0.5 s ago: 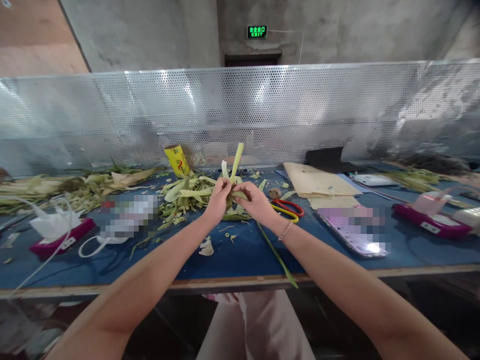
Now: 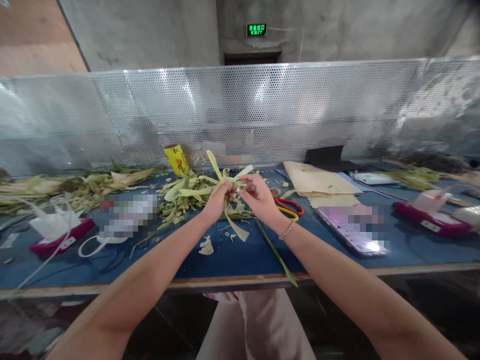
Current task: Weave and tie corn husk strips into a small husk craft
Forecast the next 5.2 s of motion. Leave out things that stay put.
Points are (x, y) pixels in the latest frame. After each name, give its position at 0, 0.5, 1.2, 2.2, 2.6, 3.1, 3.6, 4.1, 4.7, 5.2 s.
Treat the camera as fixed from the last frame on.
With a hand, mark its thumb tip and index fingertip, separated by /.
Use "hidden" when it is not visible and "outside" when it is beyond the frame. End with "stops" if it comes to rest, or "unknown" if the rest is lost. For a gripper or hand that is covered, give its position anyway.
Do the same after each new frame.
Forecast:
left hand: (231, 181)/(229, 193) (240, 191)/(238, 197) (227, 180)/(228, 187) (241, 193)/(233, 194) (240, 190)/(233, 189) (243, 197)/(237, 197) (241, 196)/(237, 201) (243, 196)/(236, 202) (237, 189)/(235, 194) (243, 198)/(240, 204)
right hand: (239, 190)/(239, 181) (242, 196)/(238, 201) (230, 214)/(222, 200) (244, 182)/(242, 188) (248, 182)/(247, 187) (246, 186)/(245, 187) (245, 185)/(239, 190) (252, 177)/(248, 185) (247, 184)/(247, 185) (241, 191)/(237, 189)

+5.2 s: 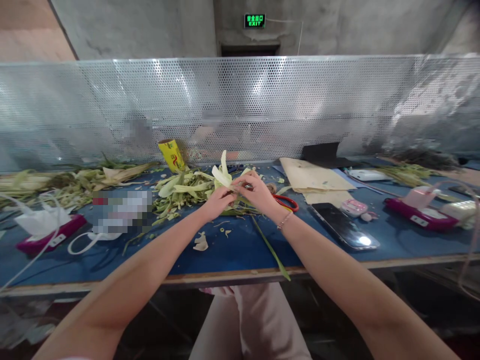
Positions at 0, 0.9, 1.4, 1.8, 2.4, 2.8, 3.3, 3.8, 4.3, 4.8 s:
pale green woven corn husk craft: (229, 183) (234, 189) (234, 193) (232, 194) (234, 185) stops
left hand: (238, 195)/(235, 201) (250, 203)/(236, 209) (243, 193)/(236, 197) (236, 189)/(235, 191) (231, 186)/(225, 184) (232, 184)/(228, 185) (236, 186)/(232, 185) (239, 186)/(236, 187) (233, 181)/(227, 187) (232, 178)/(225, 184)
right hand: (236, 187)/(232, 185) (241, 176)/(235, 167) (242, 185)/(228, 186) (237, 188)/(230, 185) (244, 182)/(240, 183) (240, 185)/(237, 186) (241, 183)/(239, 183) (241, 180)/(241, 182) (244, 177)/(241, 176) (245, 178)/(252, 170)

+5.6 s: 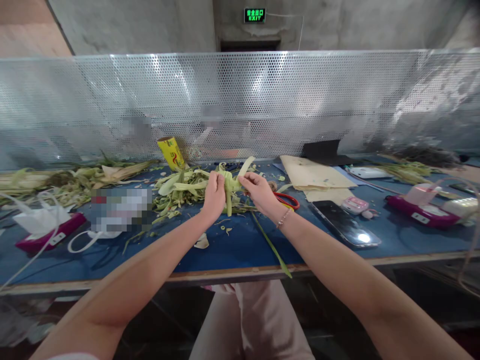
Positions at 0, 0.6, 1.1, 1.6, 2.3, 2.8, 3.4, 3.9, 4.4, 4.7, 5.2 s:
left hand: (224, 175)/(223, 184) (220, 170)/(219, 176) (225, 170)/(221, 178) (235, 177)/(231, 184) (231, 179)/(229, 185) unknown
right hand: (238, 178)/(241, 182) (244, 171)/(245, 175) (251, 170)/(253, 179) (246, 175)/(252, 184) (240, 182)/(236, 184) (244, 175)/(243, 182) (247, 176)/(248, 179) (327, 216)/(341, 205) (321, 213)/(339, 208) (321, 214)/(335, 209) (232, 172)/(234, 186)

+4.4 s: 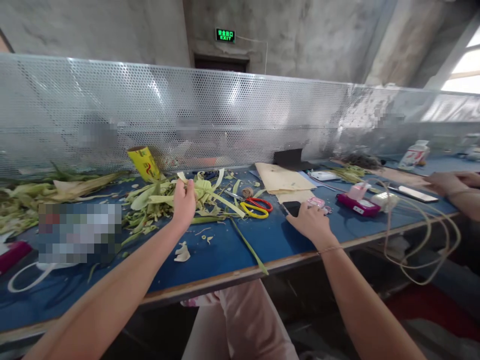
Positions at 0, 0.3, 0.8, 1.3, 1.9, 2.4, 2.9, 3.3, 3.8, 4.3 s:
left hand: (192, 180)/(191, 187) (191, 180)/(191, 186) (197, 185)/(194, 188) (204, 188)/(201, 197) (201, 186)/(201, 193) (192, 183)/(193, 190) (192, 182)/(191, 190) (207, 190)/(205, 199) (210, 187)/(205, 198) (211, 188)/(202, 199)
right hand: (291, 215)/(304, 209) (291, 216)/(301, 210) (210, 184)/(213, 197) (212, 188)/(208, 194) (218, 183)/(216, 191) (213, 186)/(213, 194) (214, 185)/(215, 193) (218, 191)/(213, 192) (215, 185)/(211, 189) (218, 180)/(218, 188)

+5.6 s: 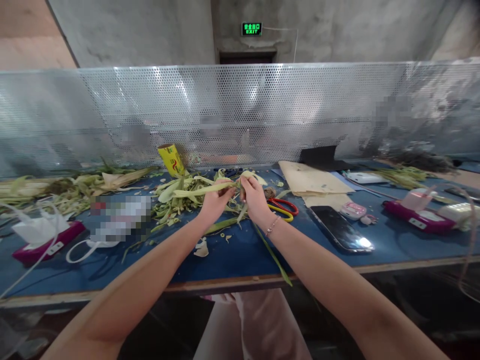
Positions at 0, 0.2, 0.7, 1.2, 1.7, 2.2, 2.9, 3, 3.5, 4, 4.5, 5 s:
left hand: (235, 190)/(235, 186) (230, 186)/(226, 187) (230, 187)/(229, 192) (229, 188)/(225, 189) (229, 187)/(225, 190) (223, 185)/(222, 190) (232, 195)/(231, 192) (230, 193)/(228, 185) (229, 188)/(232, 189) stops
right hand: (240, 177)/(239, 184) (237, 180)/(240, 185) (236, 184)/(238, 187) (236, 182)/(241, 185) (237, 180)/(241, 184) (244, 178)/(243, 176) (240, 191)/(233, 192) stops

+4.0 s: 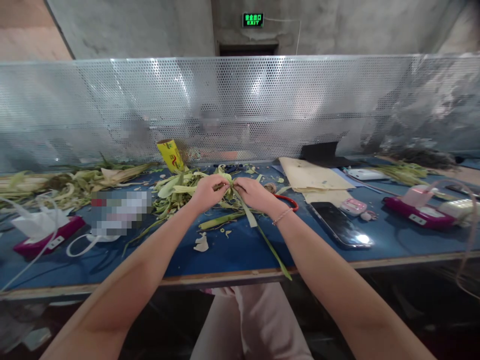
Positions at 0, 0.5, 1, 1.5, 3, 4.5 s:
left hand: (228, 186)/(229, 189) (228, 187)/(230, 187) (228, 186)/(231, 186) (229, 182)/(223, 178) (232, 182)/(230, 184) (218, 175)/(218, 158)
right hand: (236, 187)/(234, 192) (238, 187)/(233, 192) (239, 188)/(234, 189) (236, 179)/(238, 179) (234, 181)/(237, 184) (243, 175)/(240, 173)

